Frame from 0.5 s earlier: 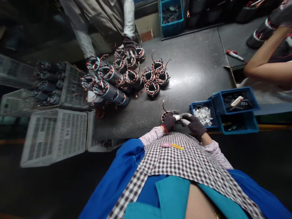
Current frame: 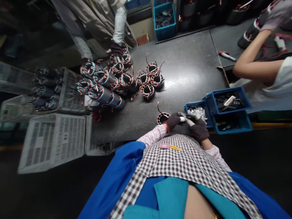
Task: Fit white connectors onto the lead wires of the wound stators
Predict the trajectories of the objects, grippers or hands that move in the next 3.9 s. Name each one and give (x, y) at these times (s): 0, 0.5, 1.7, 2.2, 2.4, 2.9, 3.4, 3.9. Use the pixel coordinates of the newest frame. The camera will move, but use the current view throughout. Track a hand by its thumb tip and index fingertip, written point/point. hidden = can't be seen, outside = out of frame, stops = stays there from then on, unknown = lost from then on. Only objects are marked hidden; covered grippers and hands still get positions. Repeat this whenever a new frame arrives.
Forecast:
wound stator with lead wires: (163, 119) (163, 119) (165, 120) (166, 118) (163, 113) (155, 103) (144, 82) (144, 82)
left hand: (187, 120)/(187, 119) (194, 121)/(196, 112) unknown
right hand: (186, 119)/(185, 116) (204, 122)/(199, 116) (172, 122)/(174, 124) (163, 109)/(164, 108) unknown

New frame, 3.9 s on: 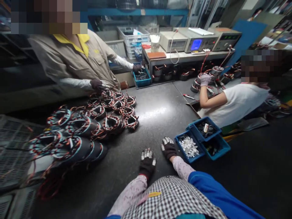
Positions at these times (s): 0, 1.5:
left hand: (153, 159)/(154, 151) (148, 161)/(146, 153)
right hand: (161, 146)/(157, 141) (163, 171)/(161, 156)

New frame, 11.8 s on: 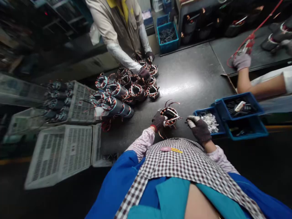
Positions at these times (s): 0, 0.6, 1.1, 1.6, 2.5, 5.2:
wound stator with lead wires: (169, 117) (169, 123) (168, 124) (167, 124) (168, 123) hidden
left hand: (167, 117)/(166, 110) (169, 134)/(172, 129) stops
right hand: (187, 120)/(187, 118) (182, 126)/(180, 123) (183, 126)/(183, 124) (179, 126)/(180, 125) (177, 125)/(175, 125) unknown

